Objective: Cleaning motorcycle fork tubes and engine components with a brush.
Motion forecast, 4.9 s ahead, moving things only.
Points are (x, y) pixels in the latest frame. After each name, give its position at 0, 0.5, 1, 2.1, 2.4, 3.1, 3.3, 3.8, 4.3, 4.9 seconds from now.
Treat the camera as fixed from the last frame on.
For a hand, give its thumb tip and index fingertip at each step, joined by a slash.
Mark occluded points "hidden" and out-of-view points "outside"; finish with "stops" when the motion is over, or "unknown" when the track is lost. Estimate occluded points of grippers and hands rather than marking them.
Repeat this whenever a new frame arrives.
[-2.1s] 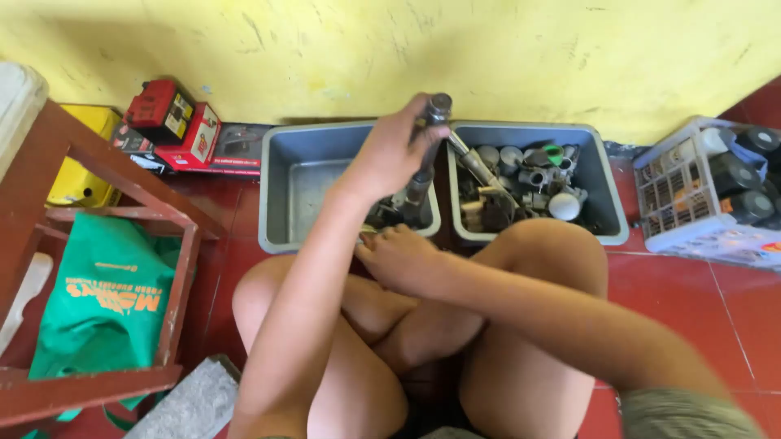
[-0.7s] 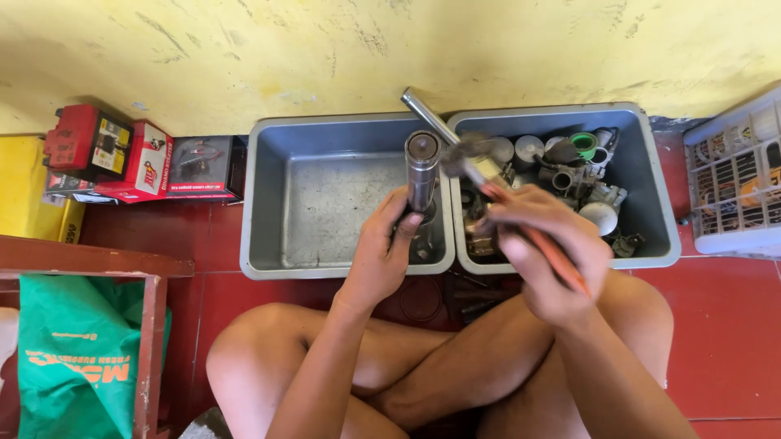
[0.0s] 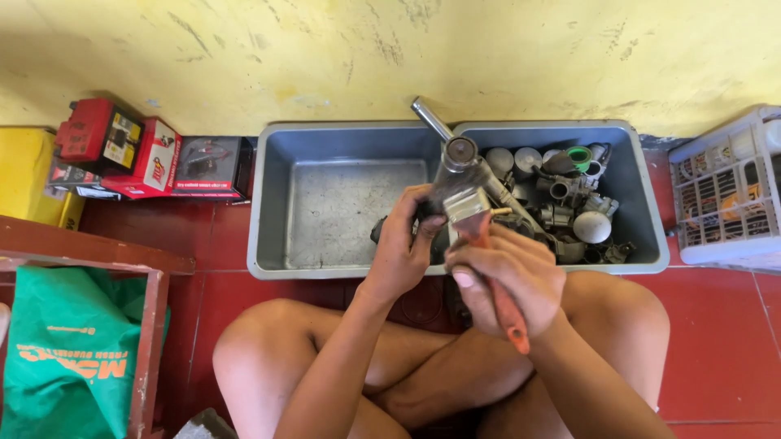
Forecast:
motorcycle fork leg with brake caliper: (434, 202) (431, 201) (411, 207) (410, 217) (410, 197) (425, 220) (426, 222) (428, 211) (435, 218) (363, 211)
orange-handled paintbrush: (486, 259) (496, 243) (460, 253) (478, 255) (461, 245) (508, 212) (516, 210) (526, 221) (526, 237) (448, 236)
left hand: (434, 212)/(443, 194) (425, 202)/(450, 202) (423, 213)/(410, 211) (433, 215)/(425, 204) (418, 209)/(422, 171) (459, 239)/(440, 187) (460, 240)/(436, 180) (436, 214)/(447, 199) (452, 219)/(449, 204) (375, 192)/(381, 187)
right hand: (459, 274)/(449, 267) (478, 255)/(461, 244) (451, 257)/(438, 271) (461, 259)/(440, 262) (445, 244)/(431, 250) (504, 188)/(485, 192) (498, 194)/(486, 193) (490, 204)/(489, 196) (488, 215)/(486, 209) (418, 247)/(423, 228)

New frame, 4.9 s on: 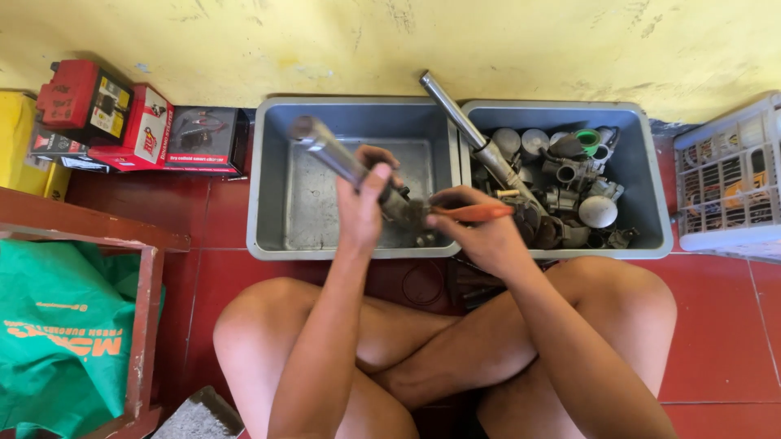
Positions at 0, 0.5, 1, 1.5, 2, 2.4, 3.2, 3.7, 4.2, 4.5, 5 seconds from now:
motorcycle fork leg with brake caliper: (372, 185) (316, 204) (329, 210) (349, 223) (297, 210) (280, 195) (289, 197) (321, 196) (301, 192) (291, 198) (307, 199)
orange-handled paintbrush: (459, 213) (434, 193) (411, 210) (415, 214) (393, 232) (395, 224) (418, 187) (440, 178) (374, 209) stops
left hand: (385, 165)/(390, 160) (298, 199)/(321, 197) (324, 220)/(360, 209) (384, 215)/(392, 200) (306, 176)/(318, 200) (267, 159)/(277, 186) (267, 162)/(277, 189) (324, 179)/(323, 196) (299, 166)/(310, 196) (291, 173)/(296, 207) (313, 173)/(318, 202)
right hand: (428, 224)/(433, 205) (408, 194)/(419, 182) (387, 218)/(393, 210) (383, 220)/(388, 215) (364, 229)/(366, 217) (379, 234)/(372, 224) (392, 188)/(396, 166) (418, 172)/(423, 161) (365, 211)/(361, 194) (364, 207)/(359, 190) (364, 210)/(365, 198)

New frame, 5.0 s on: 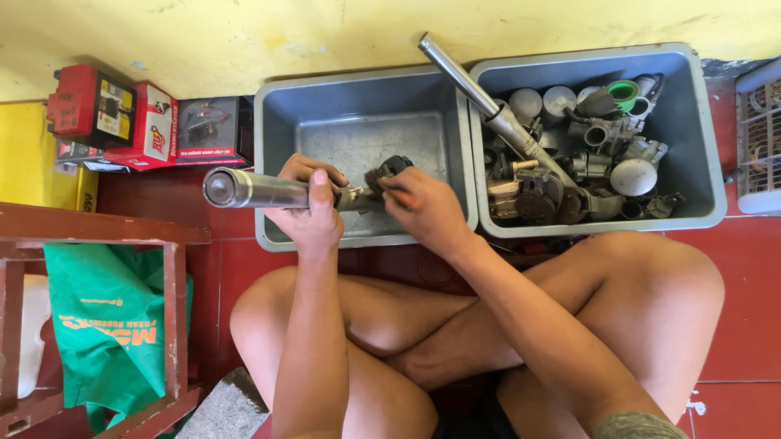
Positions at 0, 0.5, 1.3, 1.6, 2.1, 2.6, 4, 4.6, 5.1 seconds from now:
motorcycle fork leg with brake caliper: (320, 196) (299, 182) (309, 178) (307, 172) (309, 174) (309, 172) (287, 173) stops
orange-handled paintbrush: (393, 191) (413, 168) (423, 169) (383, 195) (400, 184) (401, 174) (421, 176) (429, 183) (428, 176)
left hand: (323, 169)/(333, 197) (284, 148)/(302, 178) (313, 146)/(323, 177) (315, 141)/(329, 162) (322, 142)/(335, 167) (320, 142)/(331, 165) (280, 139)/(295, 159) (291, 138)/(304, 159) (297, 140)/(300, 153)
right hand: (385, 198)/(385, 185) (399, 171)/(399, 153) (414, 179)/(413, 168) (380, 204)/(371, 187) (382, 189)/(381, 191) (393, 183)/(389, 171) (411, 181)/(409, 173) (414, 172)/(419, 194) (414, 170)/(424, 189)

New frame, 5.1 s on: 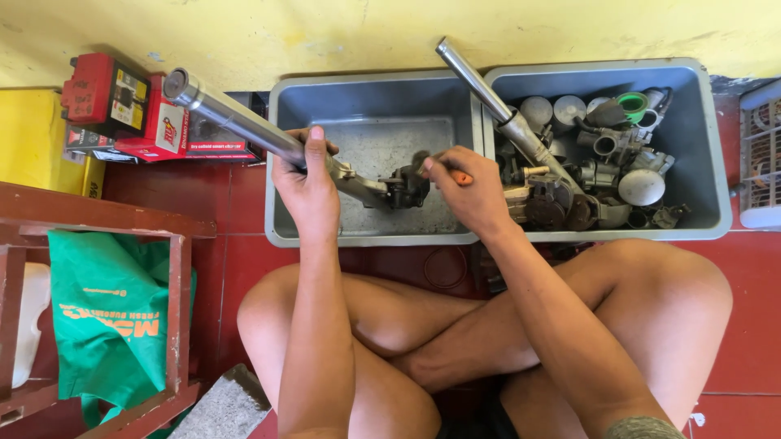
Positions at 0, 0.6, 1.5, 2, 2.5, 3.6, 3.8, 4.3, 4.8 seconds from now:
motorcycle fork leg with brake caliper: (307, 156) (323, 155) (336, 156) (343, 151) (349, 155) (303, 157) (284, 165) (285, 167) (303, 167)
orange-handled paintbrush: (442, 171) (408, 186) (404, 200) (404, 209) (418, 175) (406, 171) (403, 179) (416, 180) (402, 182)
left hand: (317, 129)/(319, 141) (334, 136)/(332, 140) (351, 136)/(346, 137) (364, 139)/(360, 140) (373, 140)/(368, 142) (305, 128)/(315, 143) (277, 131)/(294, 155) (286, 134)/(298, 164) (308, 136)/(316, 164)
right hand: (428, 164)/(436, 183) (407, 187)/(405, 177) (400, 206)/(396, 198) (400, 216)/(395, 208) (409, 179)/(405, 169) (407, 180)/(407, 169) (406, 189)/(400, 177) (418, 189)/(411, 181) (408, 193)/(399, 183)

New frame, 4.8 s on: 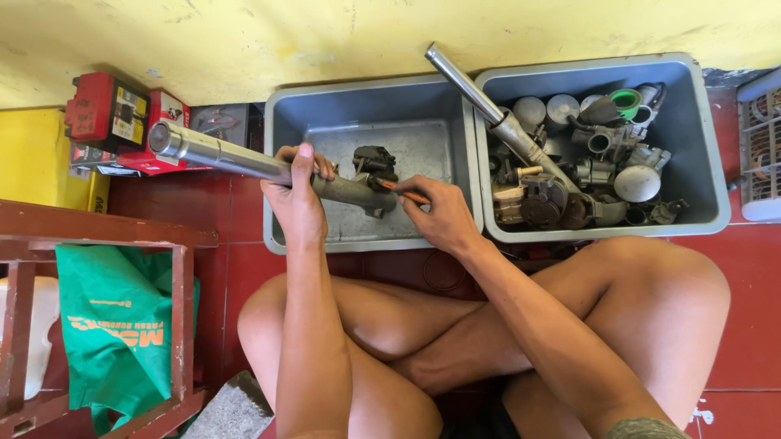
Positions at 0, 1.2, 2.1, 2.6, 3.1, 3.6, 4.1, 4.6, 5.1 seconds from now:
motorcycle fork leg with brake caliper: (299, 176) (327, 153) (333, 168) (339, 162) (379, 156) (296, 161) (281, 155) (268, 153) (267, 157)
orange-handled paintbrush: (398, 188) (444, 145) (429, 162) (433, 151) (474, 118) (465, 140) (437, 148) (398, 171) (417, 156)
left hand: (303, 146)/(311, 173) (358, 150)/(329, 145) (359, 158)/(352, 159) (372, 151)/(360, 153) (409, 151)/(393, 151) (316, 144)/(316, 157) (280, 144)/(276, 140) (258, 133)/(268, 139) (258, 137)/(267, 142)
right hand: (404, 199)/(395, 189) (429, 172)/(437, 152) (417, 184)/(428, 169) (434, 179)/(431, 163) (481, 128)/(482, 115) (473, 152)/(473, 140) (445, 161)/(442, 141) (408, 184)/(401, 164) (423, 164)/(420, 154)

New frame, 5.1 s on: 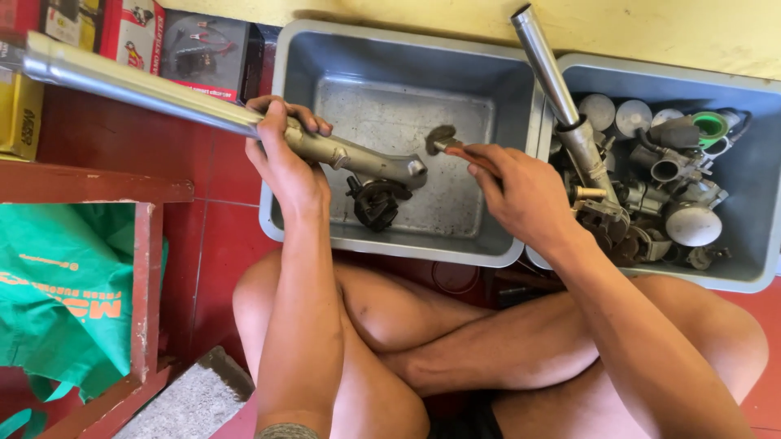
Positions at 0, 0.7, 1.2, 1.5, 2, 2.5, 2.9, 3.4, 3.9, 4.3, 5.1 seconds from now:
motorcycle fork leg with brake caliper: (278, 130) (329, 139) (328, 139) (324, 131) (322, 131) (325, 132) stops
orange-handled paintbrush: (466, 154) (449, 162) (483, 192) (469, 176) (477, 193) (482, 207) (471, 190) (454, 191) (457, 189) (455, 183) (455, 177)
left hand: (269, 101)/(280, 107) (326, 113)/(339, 125) (320, 112)/(328, 129) (317, 118)/(328, 111) (314, 121)/(324, 112) (316, 119)/(327, 114) (316, 118)/(324, 110) (318, 118)/(326, 110) (319, 117)/(327, 109) (319, 116)/(327, 108) (320, 119)/(329, 115)
right hand: (472, 167)/(469, 151) (465, 183)/(457, 162) (495, 208)/(488, 199) (494, 192)/(489, 178) (483, 193)/(498, 188) (489, 210)/(504, 208) (487, 202)/(482, 185) (454, 202)/(452, 194) (449, 197)/(451, 184) (449, 192)/(448, 184) (450, 182)/(450, 179)

